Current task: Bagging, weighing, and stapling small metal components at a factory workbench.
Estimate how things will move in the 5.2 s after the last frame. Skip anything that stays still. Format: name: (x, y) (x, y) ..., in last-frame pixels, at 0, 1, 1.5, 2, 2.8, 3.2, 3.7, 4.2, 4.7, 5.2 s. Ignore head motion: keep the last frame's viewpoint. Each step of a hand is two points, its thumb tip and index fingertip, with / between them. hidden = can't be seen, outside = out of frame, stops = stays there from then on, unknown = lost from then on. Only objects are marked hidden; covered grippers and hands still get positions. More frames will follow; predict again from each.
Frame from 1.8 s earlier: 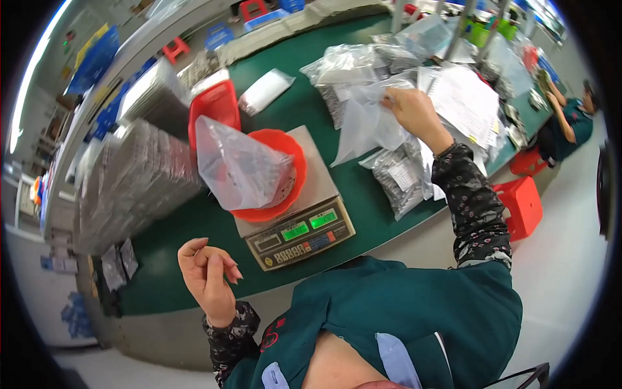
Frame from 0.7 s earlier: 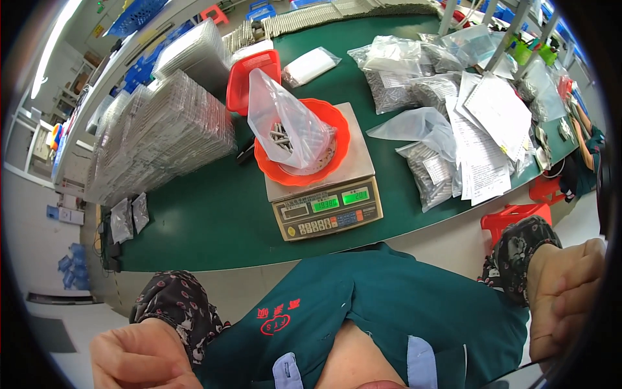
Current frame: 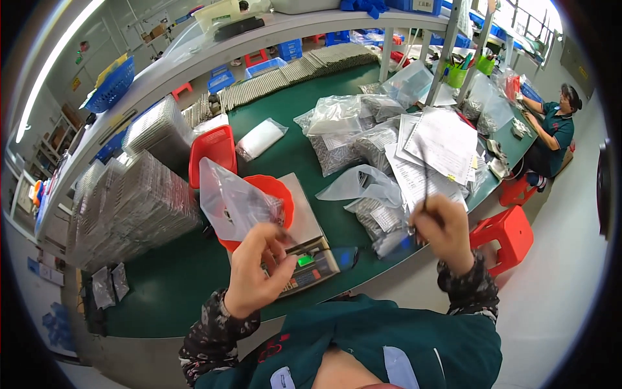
clear plastic bag of metal pins: (238, 202) (238, 202) (234, 207) (248, 197) (175, 280) (190, 305) (193, 305) (200, 303) (202, 298) (222, 307)
black-framed eyeglasses: (374, 248) (347, 119) (344, 114) (344, 114) (344, 114) (344, 114) hidden hidden hidden hidden
left hand: (287, 264)/(288, 247) (188, 320)/(178, 312) (205, 228)/(213, 201) (216, 213)/(212, 208) (143, 291)/(134, 285) (168, 320)/(158, 319) (168, 316)/(160, 316) (170, 307)/(175, 306) (172, 298)/(176, 301) (193, 302)/(200, 310)
right hand: (412, 220)/(415, 216) (369, 123)/(369, 130) (288, 181)/(259, 168) (273, 176)/(270, 170) (198, 253)/(199, 249) (207, 293)/(202, 287) (203, 289)/(202, 288) (208, 283)/(209, 284) (208, 273)/(209, 273) (224, 282)/(234, 290)

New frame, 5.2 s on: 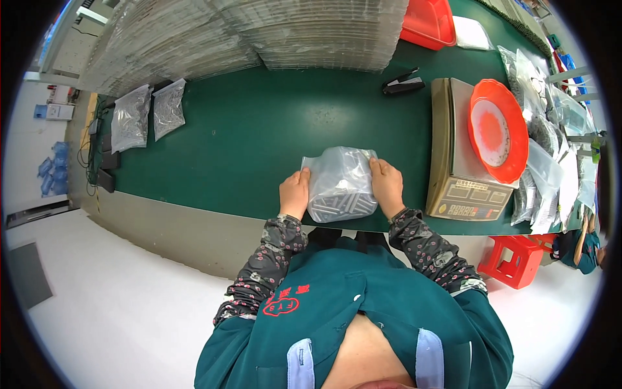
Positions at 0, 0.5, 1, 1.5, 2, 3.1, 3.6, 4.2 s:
clear plastic bag of metal pins: (340, 185) (340, 177) (341, 182) (344, 183) (341, 192) (343, 193) stops
left hand: (307, 168)/(306, 180) (299, 150)/(307, 156) (301, 154)/(308, 163) (295, 161)/(305, 169) (291, 165)/(305, 172) (300, 191)/(300, 181) (299, 193)/(295, 179) (295, 191)/(293, 189)
right hand: (372, 160)/(372, 172) (381, 149)/(379, 159) (381, 155)/(375, 163) (390, 159)/(386, 173) (381, 162)/(375, 176) (398, 178)/(386, 165) (400, 180)/(393, 165) (397, 180)/(393, 177)

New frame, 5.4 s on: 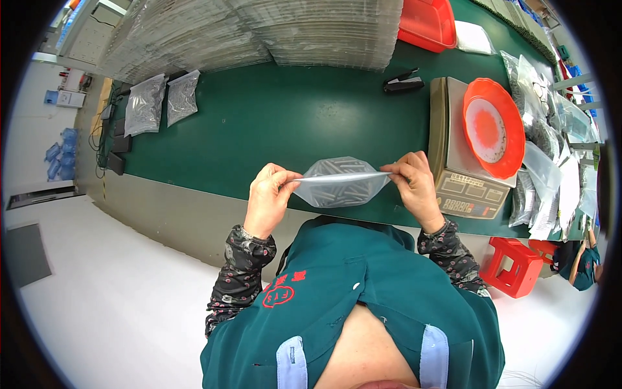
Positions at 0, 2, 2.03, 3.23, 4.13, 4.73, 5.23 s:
black stapler: (402, 83) (405, 135) (402, 134) (370, 130) (337, 133) (337, 135) (307, 140)
left hand: (296, 185)/(298, 175) (351, 173)/(348, 168) (352, 174)/(348, 168) (330, 172)/(323, 168) (295, 171)/(300, 168) (297, 175)/(300, 170) (296, 176)/(292, 177)
right hand: (394, 175)/(387, 166) (392, 122)/(402, 125) (389, 123)/(401, 127) (348, 122)/(366, 129) (314, 126)/(333, 129) (316, 127)/(334, 129) (288, 134)/(309, 137)

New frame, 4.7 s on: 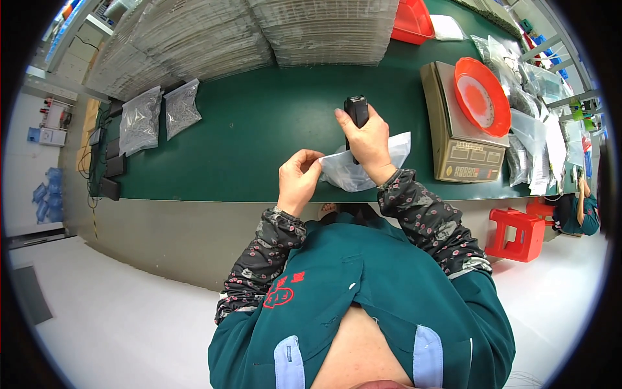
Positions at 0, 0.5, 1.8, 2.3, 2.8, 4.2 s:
clear plastic bag of metal pins: (352, 168) (367, 164) (346, 131) (333, 150) (255, 120) hidden
black stapler: (356, 119) (329, 125) (402, 109) stops
left hand: (318, 166)/(320, 160) (320, 165)/(316, 167) (342, 151)/(322, 143) (313, 160)/(296, 159) (259, 135)/(241, 114) (578, 172)/(586, 168)
right hand: (335, 113)/(349, 116) (312, 121)/(328, 125) (359, 150)/(364, 128) (342, 146)/(347, 140) (338, 176)/(336, 167) (554, 236)/(555, 232)

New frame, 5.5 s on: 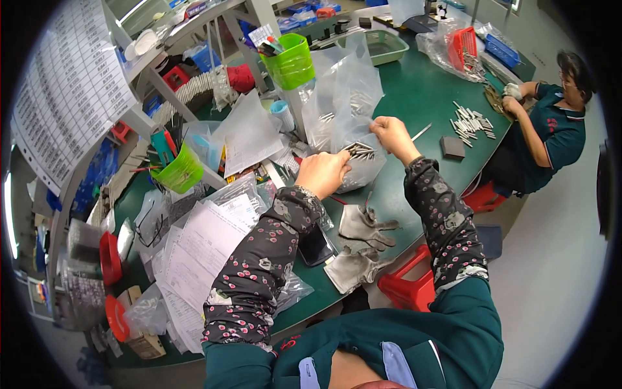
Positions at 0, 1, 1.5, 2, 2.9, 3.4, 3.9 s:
clear plastic bag of metal pins: (356, 151) (144, 379) (108, 339) (106, 320) (105, 315) stops
left hand: (347, 170)/(339, 165) (129, 387)/(128, 387) (96, 344)/(97, 344) (99, 326)/(100, 325) (103, 345)/(97, 339) stops
right hand: (369, 127)/(369, 130) (122, 366)/(126, 363) (90, 325)/(93, 324) (94, 305)/(99, 300) (114, 333)/(115, 325) (109, 331)/(109, 324) (102, 331)/(102, 326)

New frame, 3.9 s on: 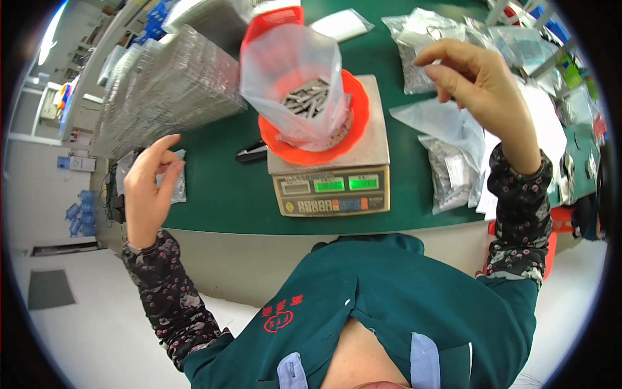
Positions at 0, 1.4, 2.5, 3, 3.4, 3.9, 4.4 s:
small metal pin: hidden hidden hidden hidden (439, 98) (395, 55) hidden
left hand: (174, 164)/(173, 138) (237, 250)/(233, 242) (237, 230)/(236, 223) (246, 231)/(244, 224) (248, 232)/(245, 224) (247, 249)/(244, 242) (251, 241)/(249, 235)
right hand: (428, 69)/(420, 66) (294, 89)/(291, 85) (454, 123)/(452, 122) (460, 138)/(458, 137) (452, 95)/(451, 88) (415, 61)/(409, 46) (456, 150)/(450, 143)

